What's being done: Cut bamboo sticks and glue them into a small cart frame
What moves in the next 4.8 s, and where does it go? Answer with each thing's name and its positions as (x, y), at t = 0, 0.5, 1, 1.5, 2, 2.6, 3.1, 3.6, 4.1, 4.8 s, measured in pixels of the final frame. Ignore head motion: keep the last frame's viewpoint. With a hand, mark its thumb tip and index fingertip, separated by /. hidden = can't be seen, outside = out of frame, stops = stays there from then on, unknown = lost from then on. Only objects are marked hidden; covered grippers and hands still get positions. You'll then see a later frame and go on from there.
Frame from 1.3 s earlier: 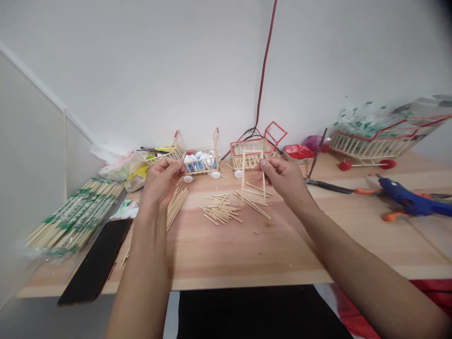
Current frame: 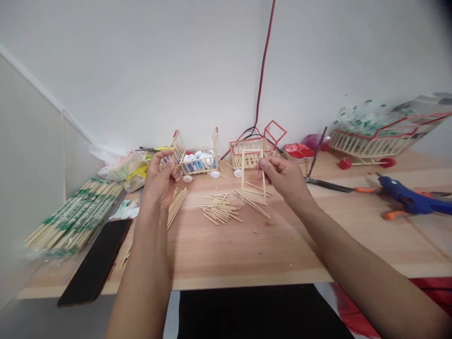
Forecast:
U-shaped bamboo stick frame: (254, 169) (254, 168) (252, 169) (252, 170) (261, 161) (267, 157) (269, 154) (253, 172) (263, 167) (273, 173)
left hand: (180, 159)/(173, 154) (185, 162)/(181, 161) (192, 166)/(193, 168) (218, 180)/(223, 180) (236, 193)/(243, 196) (249, 190)/(253, 190) (249, 185)/(252, 188) (229, 196)/(228, 193) (234, 220)/(237, 221) (252, 202)/(252, 207)
right hand: (260, 160)/(256, 170) (260, 159)/(256, 170) (258, 161)/(256, 171) (259, 160)/(256, 170) (271, 151)/(264, 162) (280, 146)/(270, 156) (283, 144)/(272, 154) (259, 161)/(257, 172) (267, 154)/(264, 168) (277, 161)/(274, 175)

